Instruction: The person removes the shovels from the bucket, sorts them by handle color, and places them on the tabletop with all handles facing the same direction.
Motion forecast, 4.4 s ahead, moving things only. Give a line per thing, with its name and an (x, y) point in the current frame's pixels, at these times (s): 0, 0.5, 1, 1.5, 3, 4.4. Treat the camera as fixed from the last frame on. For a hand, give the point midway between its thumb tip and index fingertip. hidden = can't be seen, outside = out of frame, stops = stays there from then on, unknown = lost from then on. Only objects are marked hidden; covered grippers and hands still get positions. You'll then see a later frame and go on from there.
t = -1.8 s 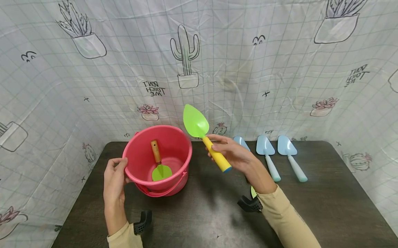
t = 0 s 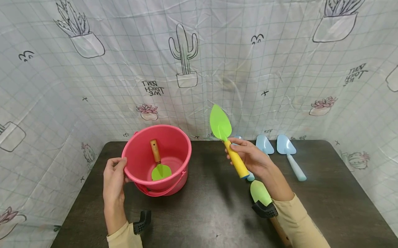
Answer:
green shovel with yellow handle: (227, 142) (232, 146) (242, 153) (255, 162) (270, 178) (299, 201)
right hand: (234, 144) (238, 146) (248, 153) (260, 161) (276, 178) (301, 198)

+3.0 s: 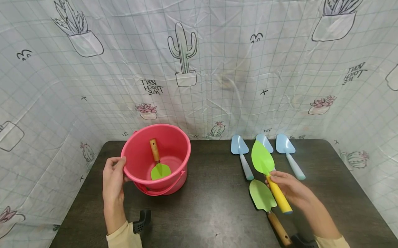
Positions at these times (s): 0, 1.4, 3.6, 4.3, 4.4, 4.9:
green shovel with yellow handle: (269, 177) (304, 208) (311, 221) (307, 222) stops
right hand: (275, 177) (300, 197) (311, 214) (311, 204) (306, 196) (275, 171)

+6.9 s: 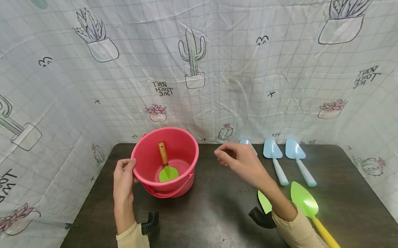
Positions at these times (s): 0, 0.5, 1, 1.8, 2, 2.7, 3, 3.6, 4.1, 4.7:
right hand: (222, 156) (206, 155) (194, 151) (178, 150) (176, 150) (172, 146) (169, 145) (168, 144) (168, 147) (165, 146)

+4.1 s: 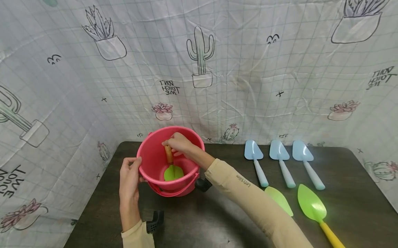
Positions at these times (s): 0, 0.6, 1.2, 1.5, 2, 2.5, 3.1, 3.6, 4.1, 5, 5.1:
green shovel with wooden handle: (171, 164) (171, 164) (171, 164) (171, 164) (171, 167) (170, 167) (175, 169) (178, 166) (180, 171) (177, 171) (177, 170)
right hand: (174, 146) (170, 145) (171, 143) (169, 145) (169, 150) (170, 153) (177, 155) (185, 151) (189, 161) (186, 166) (186, 164)

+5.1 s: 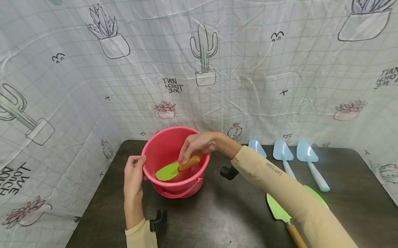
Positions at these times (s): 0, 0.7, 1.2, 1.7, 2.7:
green shovel with wooden handle: (178, 168) (177, 155) (185, 140) (195, 134) (226, 129)
right hand: (188, 162) (189, 153) (197, 141) (207, 135) (237, 134)

